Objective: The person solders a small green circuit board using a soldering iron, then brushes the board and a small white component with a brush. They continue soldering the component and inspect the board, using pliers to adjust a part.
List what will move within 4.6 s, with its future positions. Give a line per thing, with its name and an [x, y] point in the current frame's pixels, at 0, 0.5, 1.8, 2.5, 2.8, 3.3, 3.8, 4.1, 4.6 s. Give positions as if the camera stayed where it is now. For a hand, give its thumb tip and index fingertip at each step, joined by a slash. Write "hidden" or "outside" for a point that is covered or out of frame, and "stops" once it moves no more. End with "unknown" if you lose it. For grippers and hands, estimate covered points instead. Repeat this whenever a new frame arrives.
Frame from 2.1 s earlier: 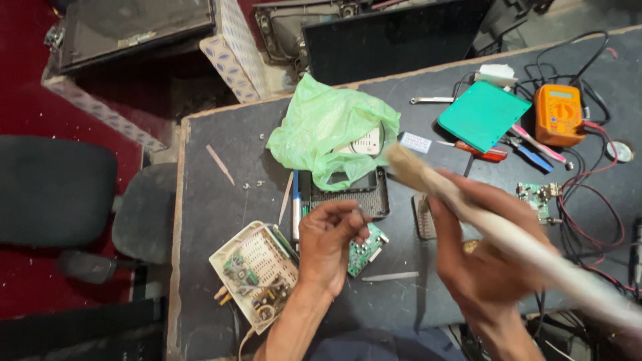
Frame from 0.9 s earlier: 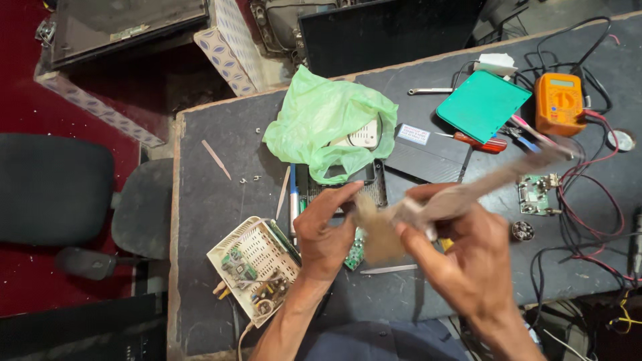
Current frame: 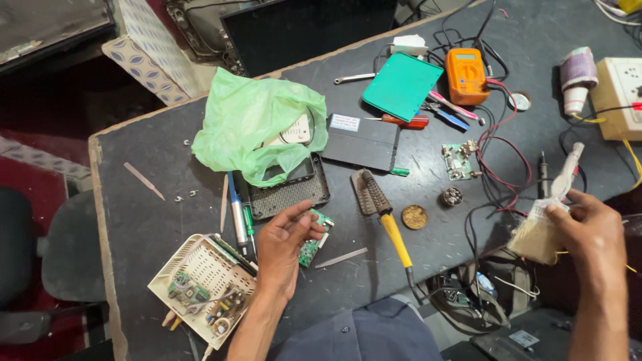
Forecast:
white-handled paintbrush: [550, 206] [552, 167] [525, 167] stops
yellow soldering iron: [391, 229] [391, 229] [476, 264] [466, 255] [464, 255] [454, 264] [427, 263] [421, 258] [422, 258]
small white and metal component: hidden hidden [338, 216] [352, 224] [348, 220] [352, 222] [348, 231] [350, 231] hidden
left hand: [308, 219]/[311, 205] [321, 235]/[320, 222] [333, 219]/[334, 213] [348, 226]/[347, 222] [345, 224]/[344, 214] [344, 227]/[348, 221] [345, 236]/[346, 225] [351, 234]/[346, 227] [348, 240]/[350, 231]
right hand: [550, 207]/[567, 195] [555, 168]/[565, 160] [493, 273]/[496, 264] [473, 251]/[473, 248] [474, 251]/[474, 249] [481, 264]/[470, 261] [442, 261]/[436, 257] [435, 256]/[430, 253] [427, 255]/[430, 253]

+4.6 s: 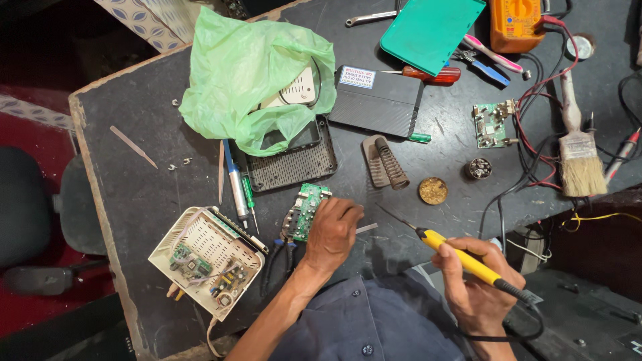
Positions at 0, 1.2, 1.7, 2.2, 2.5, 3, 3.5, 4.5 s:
yellow soldering iron: [441, 245] [418, 247] [414, 243] [413, 242] [412, 242] [403, 234] [412, 228] [431, 243]
right hand: [449, 244]/[452, 241] [421, 245]/[427, 245] [416, 243]/[423, 242] [415, 241]/[422, 241] [413, 240]/[419, 239] [391, 232]/[401, 225] [398, 224]/[408, 222] [418, 235]/[423, 236]

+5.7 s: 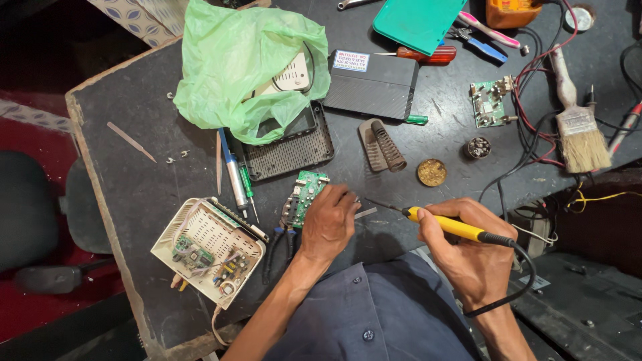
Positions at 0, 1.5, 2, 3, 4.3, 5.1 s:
yellow soldering iron: [429, 219] [409, 191] [406, 189] [399, 187] [396, 182] [391, 178]
left hand: [354, 207]/[354, 196] [349, 199]/[353, 190] stops
right hand: [423, 213]/[425, 212] [394, 185]/[400, 182] [391, 183]/[396, 181] [384, 183]/[389, 180] [382, 180]/[390, 176] [374, 177]/[380, 172]

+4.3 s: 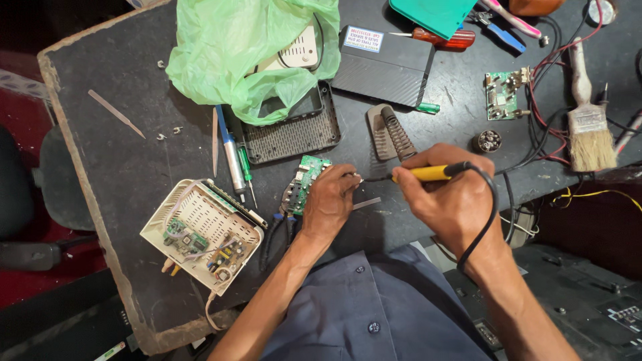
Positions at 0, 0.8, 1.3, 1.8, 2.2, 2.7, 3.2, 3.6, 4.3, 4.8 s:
yellow soldering iron: [413, 174] [410, 170] [425, 188] [455, 200] [440, 201] [440, 202] [427, 201] [426, 200] [425, 201] [423, 205]
left hand: [353, 187]/[358, 179] [349, 186]/[358, 178] [350, 187]/[358, 180] [355, 186]/[360, 179] [359, 186]/[359, 175] [355, 187]/[360, 166] [356, 188]/[362, 163] [354, 188]/[362, 161] stops
right hand: [398, 171]/[407, 168] [391, 168]/[397, 163] [411, 176]/[414, 175] [442, 188]/[444, 189] [429, 188]/[429, 188] [427, 190]/[428, 191] [413, 188]/[415, 187] stops

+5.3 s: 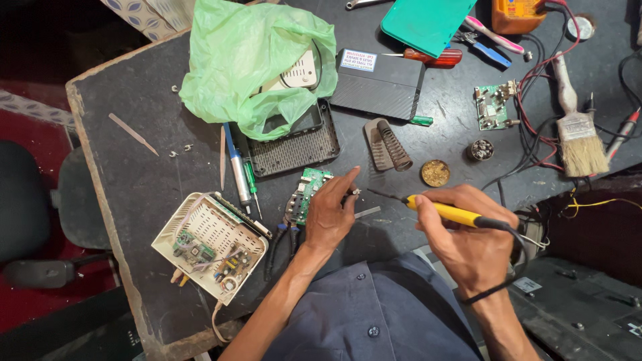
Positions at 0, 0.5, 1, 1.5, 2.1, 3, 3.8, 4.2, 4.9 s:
yellow soldering iron: [429, 207] [477, 209] [412, 214] [375, 214] stops
small white and metal component: [356, 192] [324, 190] [289, 203] [312, 202] [352, 211] [371, 192] [359, 199] [351, 204] [348, 206]
small green circuit board: [308, 195] [308, 195] [308, 195] [308, 195] [308, 195] [315, 188] [332, 209] [330, 216] [326, 221]
left hand: [353, 198]/[358, 167] [326, 195]/[314, 170] [283, 206]/[278, 196] [307, 210]/[313, 199] [337, 227]/[337, 211] [312, 192]/[305, 176] [328, 218]/[323, 195] [330, 221]/[327, 198] [331, 224]/[327, 198]
right hand: [423, 197]/[424, 195] [465, 190]/[468, 191] [413, 214]/[412, 193] [438, 216]/[440, 192] [350, 219]/[349, 202] [379, 199]/[376, 180] [364, 215]/[363, 185] [354, 220]/[353, 192] [352, 217]/[352, 192]

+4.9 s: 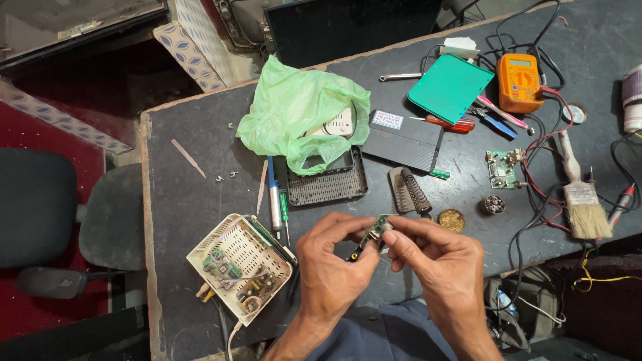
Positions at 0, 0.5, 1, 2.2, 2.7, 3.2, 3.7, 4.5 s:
small white and metal component: [386, 229] [388, 228] [390, 229] [389, 229] [393, 230] [391, 233] [389, 236] [398, 255]
small green circuit board: [370, 236] [371, 239] [371, 241] [372, 239] [375, 243] [373, 247] [370, 253] [372, 266]
left hand: [373, 239]/[373, 216] [375, 243]/[376, 221] [374, 245]/[375, 220] [377, 247]/[381, 226] [379, 249]/[381, 224] [376, 253]/[382, 228] [375, 257]/[381, 231] [376, 269]/[387, 247]
right hand: [390, 237]/[389, 218] [391, 237]/[394, 220] [394, 239]/[398, 224] [392, 238]/[393, 223] [392, 237]/[395, 224] [390, 240]/[392, 225] [392, 245]/[392, 232] [399, 261]/[407, 251]

